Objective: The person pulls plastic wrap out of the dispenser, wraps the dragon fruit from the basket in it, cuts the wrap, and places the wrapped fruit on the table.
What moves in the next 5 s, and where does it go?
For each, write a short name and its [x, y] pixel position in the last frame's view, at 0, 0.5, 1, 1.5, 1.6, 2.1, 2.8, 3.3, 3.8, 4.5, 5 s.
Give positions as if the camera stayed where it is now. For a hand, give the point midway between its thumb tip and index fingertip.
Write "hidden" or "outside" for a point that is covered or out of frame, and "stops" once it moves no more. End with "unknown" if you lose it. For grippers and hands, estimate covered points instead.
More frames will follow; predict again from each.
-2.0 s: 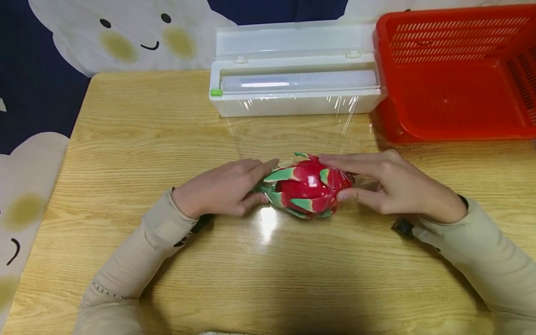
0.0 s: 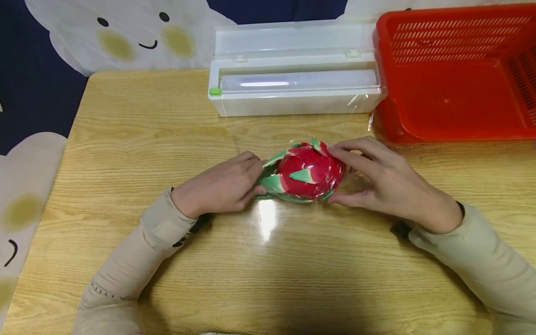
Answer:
left hand: [266, 183] [266, 184] [267, 183] [270, 180] [271, 178] [273, 176] [267, 183] [273, 170] [268, 177] [268, 176] [272, 176]
right hand: [331, 175] [333, 174] [340, 169] [347, 166] [349, 168] [357, 178] [348, 170] [342, 175] [336, 171] [332, 172] [335, 168]

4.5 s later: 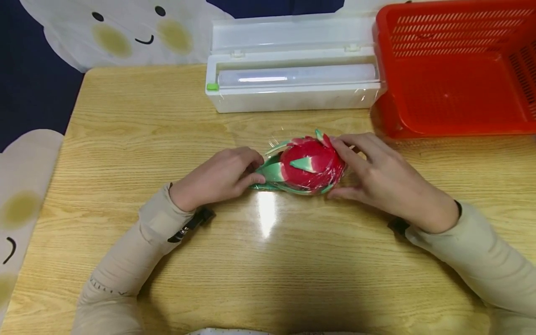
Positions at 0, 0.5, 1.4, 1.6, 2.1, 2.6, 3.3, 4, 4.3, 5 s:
right hand: [331, 168] [333, 165] [332, 160] [333, 162] [336, 160] [340, 158] stops

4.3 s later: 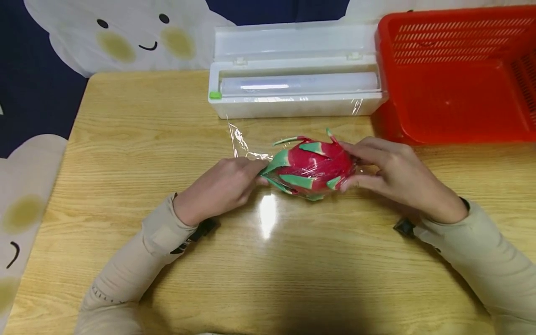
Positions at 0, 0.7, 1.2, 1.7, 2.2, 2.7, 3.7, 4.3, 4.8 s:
left hand: [269, 179] [268, 180] [267, 183] [267, 183] [267, 184] [268, 184] [268, 182] [264, 186] [262, 188]

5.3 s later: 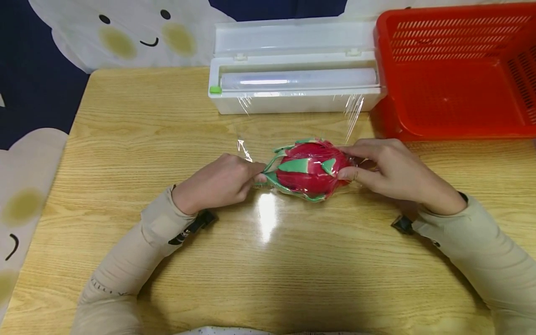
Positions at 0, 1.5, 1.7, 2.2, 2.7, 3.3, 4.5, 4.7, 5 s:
left hand: [261, 183] [261, 191] [260, 191] [263, 187] [263, 174] [252, 180] [245, 171] [248, 171] [251, 173]

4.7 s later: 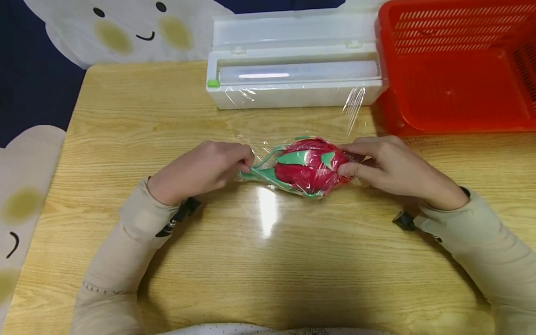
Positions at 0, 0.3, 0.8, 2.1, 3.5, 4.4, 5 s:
red and green dragon fruit: [305, 167] [303, 167] [303, 165] [305, 162] [306, 163] [311, 158] [312, 158]
left hand: [247, 167] [250, 169] [246, 172] [244, 169] [238, 167] [255, 162] [259, 167]

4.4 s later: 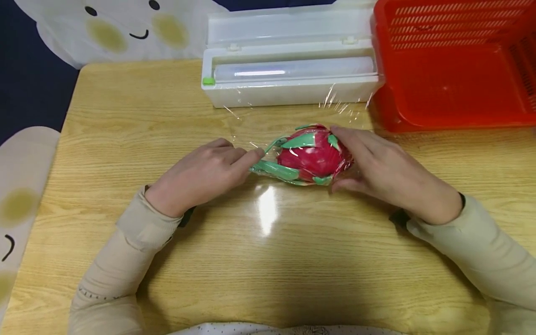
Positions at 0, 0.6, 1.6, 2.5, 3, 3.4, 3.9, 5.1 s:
left hand: [252, 161] [255, 166] [269, 165] [258, 159] [257, 158] [256, 160] stops
right hand: [333, 162] [337, 156] [341, 153] [333, 156] [337, 150] [340, 152] [342, 155] [343, 155]

